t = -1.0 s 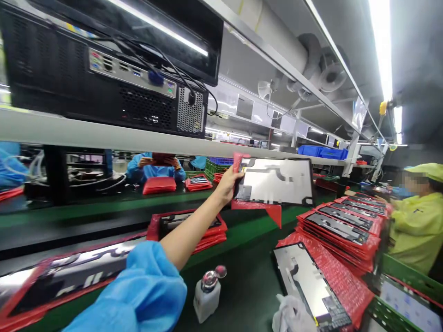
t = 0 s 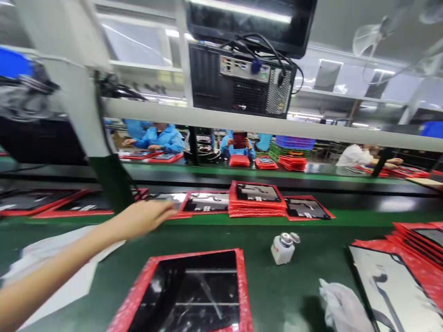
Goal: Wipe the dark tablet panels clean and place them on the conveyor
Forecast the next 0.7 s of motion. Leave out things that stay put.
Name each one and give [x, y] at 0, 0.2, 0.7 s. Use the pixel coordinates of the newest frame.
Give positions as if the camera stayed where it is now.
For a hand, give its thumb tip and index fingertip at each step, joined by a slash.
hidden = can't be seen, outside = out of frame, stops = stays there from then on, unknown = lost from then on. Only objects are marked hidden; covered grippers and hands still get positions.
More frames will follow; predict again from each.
dark tablet panel: [190, 293] [176, 301] [176, 302]
left hand: [175, 214]/[171, 217] [133, 281]/[127, 291] [147, 278]/[152, 281]
right hand: [328, 286]/[319, 282] [211, 269]/[204, 273] [212, 261]/[210, 264]

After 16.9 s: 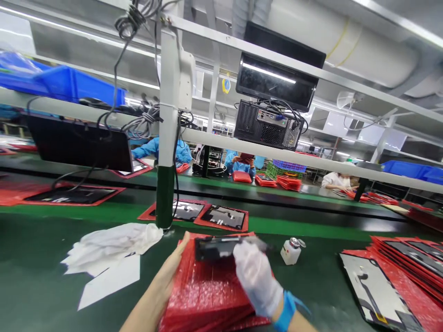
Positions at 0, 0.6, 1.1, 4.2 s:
dark tablet panel: [228, 247] [220, 269] [223, 267] [225, 259]
red bubble-wrap sleeve: [211, 281] [267, 262] [270, 266] [224, 298]
left hand: [199, 238]/[205, 240] [196, 248]/[192, 234] [199, 249]/[197, 236] [194, 240]/[192, 228]
right hand: [248, 251]/[236, 246] [228, 232]/[218, 231] [209, 270]/[202, 266] [233, 216]/[234, 220]

